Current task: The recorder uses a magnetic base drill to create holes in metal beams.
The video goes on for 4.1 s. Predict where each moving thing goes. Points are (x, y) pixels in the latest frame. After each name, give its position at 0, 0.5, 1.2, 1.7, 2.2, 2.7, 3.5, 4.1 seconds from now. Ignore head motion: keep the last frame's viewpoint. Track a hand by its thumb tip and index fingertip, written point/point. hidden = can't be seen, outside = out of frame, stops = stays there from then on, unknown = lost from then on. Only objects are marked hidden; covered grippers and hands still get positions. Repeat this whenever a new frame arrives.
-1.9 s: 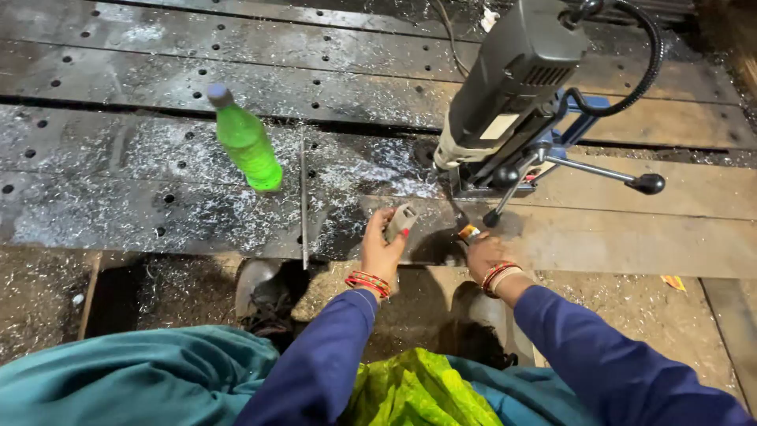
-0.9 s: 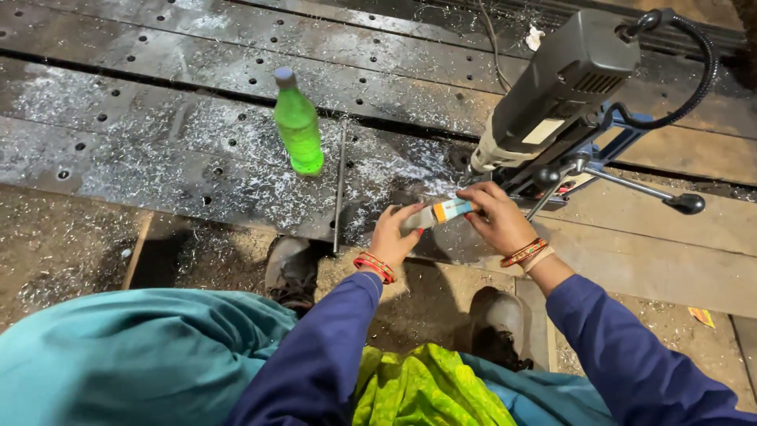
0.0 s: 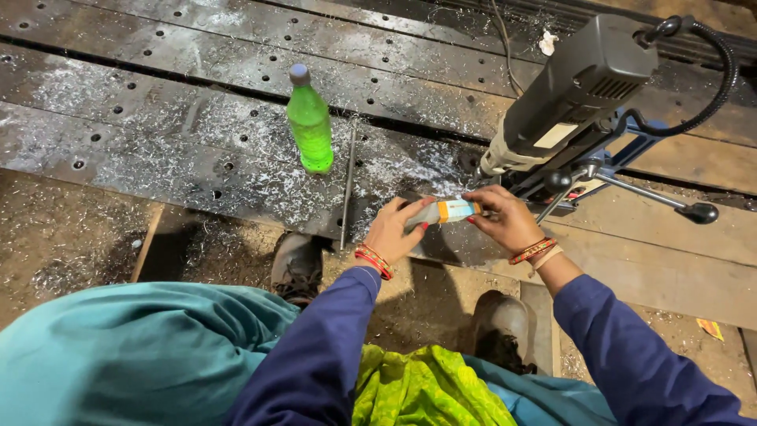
right hand: (472, 220)/(467, 196) (472, 221)/(466, 199) (476, 213)/(469, 193) (474, 206)/(467, 186) (476, 190)/(472, 184) stops

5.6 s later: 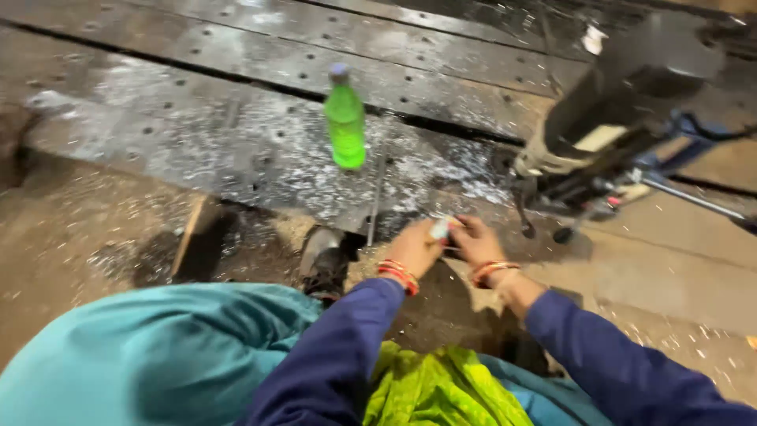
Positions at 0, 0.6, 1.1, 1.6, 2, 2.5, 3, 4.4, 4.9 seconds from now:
small grey plastic case with orange and blue label: (440, 230) (306, 188) (310, 193) stops
magnetic base drill with three-spoke feed handle: (609, 124) (609, 124) (622, 136) (650, 133) (651, 128) (636, 133) (636, 141) (634, 129) (629, 145)
left hand: (443, 241)/(439, 226) (310, 194)/(289, 195) (445, 200)/(435, 166) (647, 76)/(621, 69) (488, 199)/(498, 190) (480, 189)/(498, 172) (473, 195)/(485, 170) (701, 91)/(668, 68) unknown
right hand: (451, 226)/(456, 218) (611, 271)/(621, 269) (691, 221)/(726, 234) (628, 225)/(642, 233) (628, 222)/(623, 239) (633, 226)/(626, 237) (634, 235)/(625, 246) (659, 233)/(685, 250) (663, 226)/(681, 239)

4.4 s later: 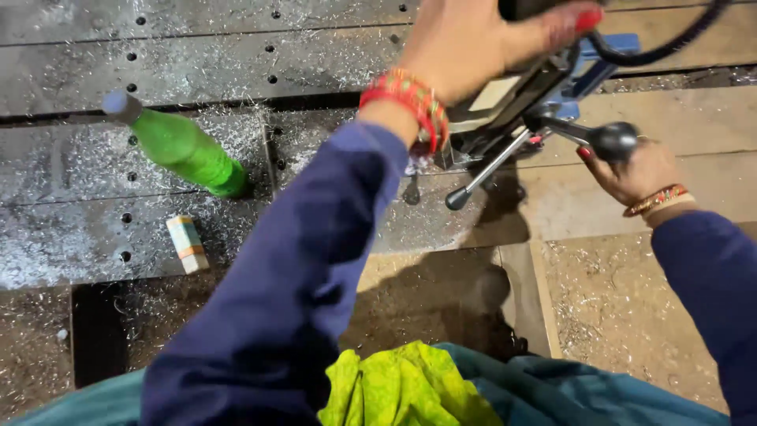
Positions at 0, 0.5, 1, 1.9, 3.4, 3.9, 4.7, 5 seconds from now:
magnetic base drill with three-spoke feed handle: (520, 89) (511, 84) (514, 92) (518, 87) (522, 90) (521, 83) (522, 81) (509, 70)
right hand: (582, 160)/(610, 169) (585, 153)/(604, 160) (615, 148)/(648, 146) (633, 149)/(634, 125) (633, 148)/(635, 129) (632, 145)/(642, 130) (635, 153)/(636, 131) (741, 111)/(679, 124)

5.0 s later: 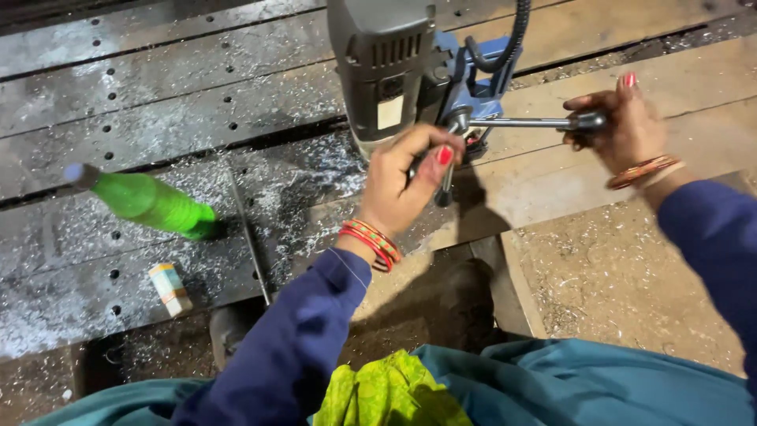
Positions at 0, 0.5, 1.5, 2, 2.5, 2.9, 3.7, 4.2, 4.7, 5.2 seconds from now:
magnetic base drill with three-spoke feed handle: (414, 83) (421, 83) (425, 92) (423, 96) (458, 99) (446, 92) (440, 97) (424, 84) (430, 78) (440, 96)
left hand: (447, 152)/(452, 148) (435, 137)/(445, 162) (467, 142)/(469, 144) (481, 131)/(481, 135) (474, 160)/(466, 147) (442, 177)/(419, 176) (439, 176)/(417, 177) (633, 121)/(614, 92) (505, 142)/(497, 138) (442, 171)/(422, 177)
right hand: (629, 78)/(583, 100) (484, 147)/(494, 104) (476, 179)/(499, 129) unknown

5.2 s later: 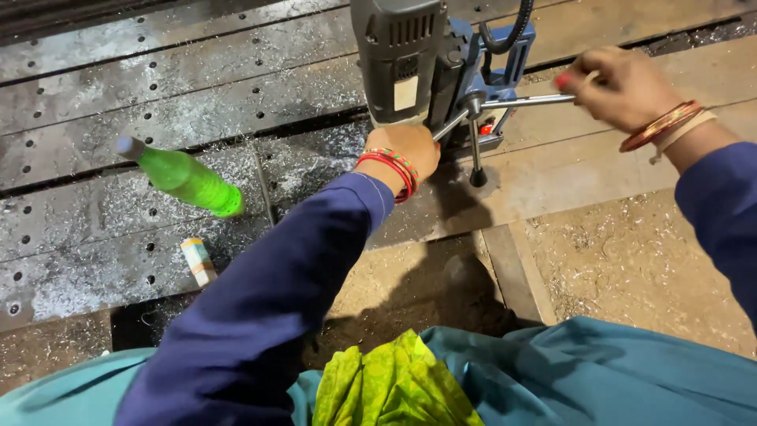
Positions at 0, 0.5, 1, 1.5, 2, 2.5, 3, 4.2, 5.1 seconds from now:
green plastic bottle: (184, 178) (184, 178) (184, 178) (184, 178) (184, 178) (184, 178) (184, 178) (171, 178) (451, 248)
magnetic base drill with three-spoke feed handle: (433, 73) (434, 75) (435, 76) (429, 73) (429, 74) (433, 75) (437, 63) (437, 94) (445, 71)
left hand: (435, 146)/(417, 153) (441, 146)/(420, 151) (439, 143)/(420, 153) (430, 140)/(416, 147) (431, 140)/(416, 148) (433, 141)/(418, 151) (443, 140)/(427, 142) (478, 152)/(473, 146) (456, 152)/(437, 154)
right hand: (560, 85)/(574, 84) (653, 20)/(606, 86) (602, 25)/(615, 87) (578, 29)/(603, 79) (578, 29)/(607, 79) (581, 34)/(608, 82) (589, 87)/(592, 89) (217, 214)/(236, 158) (465, 271)/(484, 237)

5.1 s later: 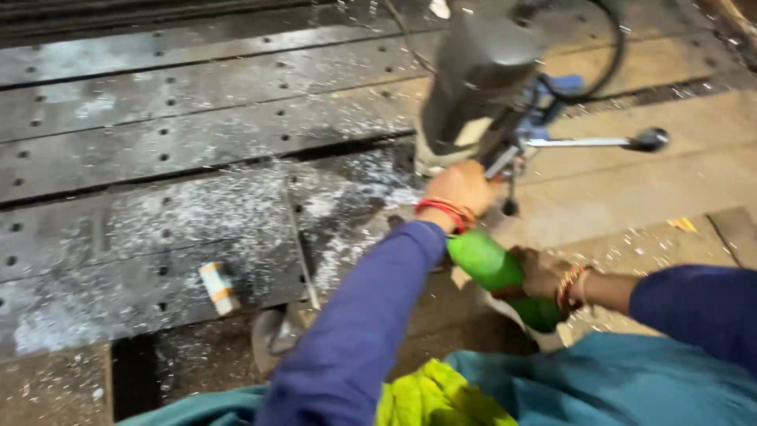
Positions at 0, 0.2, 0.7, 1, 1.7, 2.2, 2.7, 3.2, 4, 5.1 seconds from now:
green plastic bottle: (497, 272) (511, 271) (514, 263) (514, 261) (505, 261) (475, 273) (455, 285) (442, 289) (449, 295) (449, 295)
magnetic base drill with three-spoke feed handle: (494, 104) (489, 111) (486, 115) (490, 118) (489, 120) (484, 124) stops
left hand: (501, 179)/(478, 180) (496, 182)/(473, 182) (487, 179)/(464, 181) (490, 180)/(468, 182) (486, 182)/(467, 184) (483, 181)/(464, 186) (484, 181)/(465, 185) (482, 181)/(462, 186) (485, 191)/(467, 196) (487, 193)/(466, 198)
right hand: (496, 294)/(510, 261) (504, 292)/(524, 276) (501, 277)/(520, 265) (501, 272)/(517, 262) (492, 271)/(515, 263) (478, 291)/(495, 270) (443, 311)/(444, 287) (443, 307)/(469, 295) (650, 118)/(630, 145) (577, 153)/(597, 174)

